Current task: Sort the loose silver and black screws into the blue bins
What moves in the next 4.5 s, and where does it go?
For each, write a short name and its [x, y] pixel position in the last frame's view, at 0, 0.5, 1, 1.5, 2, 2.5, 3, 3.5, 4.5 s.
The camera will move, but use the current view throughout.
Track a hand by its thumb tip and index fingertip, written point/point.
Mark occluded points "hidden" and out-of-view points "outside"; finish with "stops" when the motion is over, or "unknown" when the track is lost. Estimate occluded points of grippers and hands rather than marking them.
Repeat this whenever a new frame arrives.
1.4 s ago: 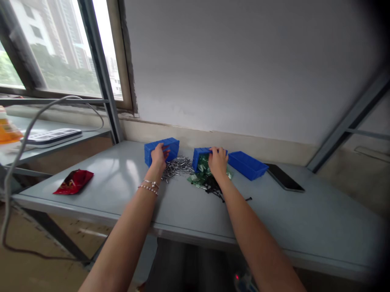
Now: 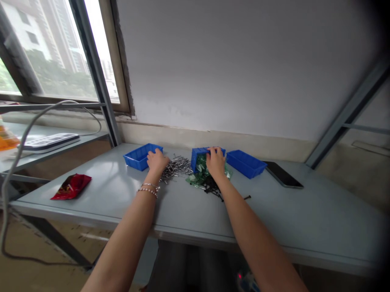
blue plastic bin: [143, 157] [156, 154] stops
blue plastic bin: [207, 158] [208, 158] [207, 156] [206, 153] [205, 153] [206, 148] [200, 135] [198, 136] [206, 140]
left hand: [165, 158]/[160, 153] [172, 158]/[171, 152] [196, 170]/[194, 158] [196, 168]/[192, 152] [194, 167]/[192, 151] [193, 161]/[192, 146] [194, 154]/[184, 141] [190, 147]/[185, 144] [205, 168]/[207, 165]
right hand: [209, 154]/[207, 150] [208, 154]/[207, 150] [208, 154]/[207, 151] [210, 155]/[208, 150] [213, 158]/[210, 151] [214, 154]/[212, 146] [218, 149]/[225, 140] [216, 145]/[215, 143] [210, 149]/[211, 146]

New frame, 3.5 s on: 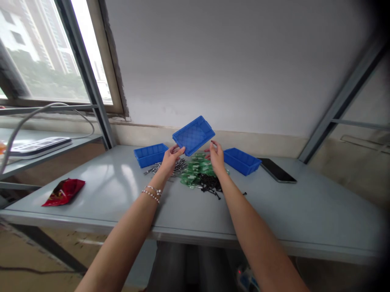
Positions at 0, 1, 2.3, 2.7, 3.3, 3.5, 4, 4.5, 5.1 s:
blue plastic bin: [152, 156] [152, 156] [152, 156] [152, 156] [155, 154] [162, 152] [158, 151] [155, 149] [174, 149]
blue plastic bin: [194, 135] [201, 139] [199, 147] [200, 151] [199, 151] [199, 153] [201, 151] stops
left hand: [185, 147]/[181, 144] [201, 167]/[203, 164] [186, 159]/[183, 159] [187, 159]/[187, 160] [165, 156]/[169, 156] [172, 153]/[174, 153] [168, 152]/[170, 153] [163, 153]/[167, 152] [180, 157]/[182, 149]
right hand: [211, 144]/[210, 142] [206, 148]/[207, 145] [211, 151]/[211, 155] [211, 148]/[213, 155] [208, 156]/[206, 153] [210, 157]/[208, 156] [206, 153]/[205, 147] [181, 158]/[179, 159] [218, 152]/[218, 148]

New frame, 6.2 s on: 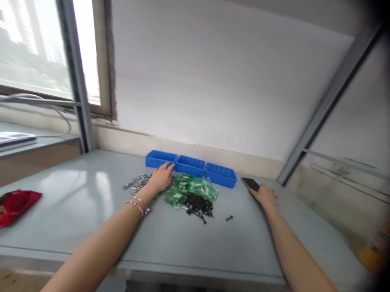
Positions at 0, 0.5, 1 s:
black smartphone: [257, 189] [265, 198] [273, 209]

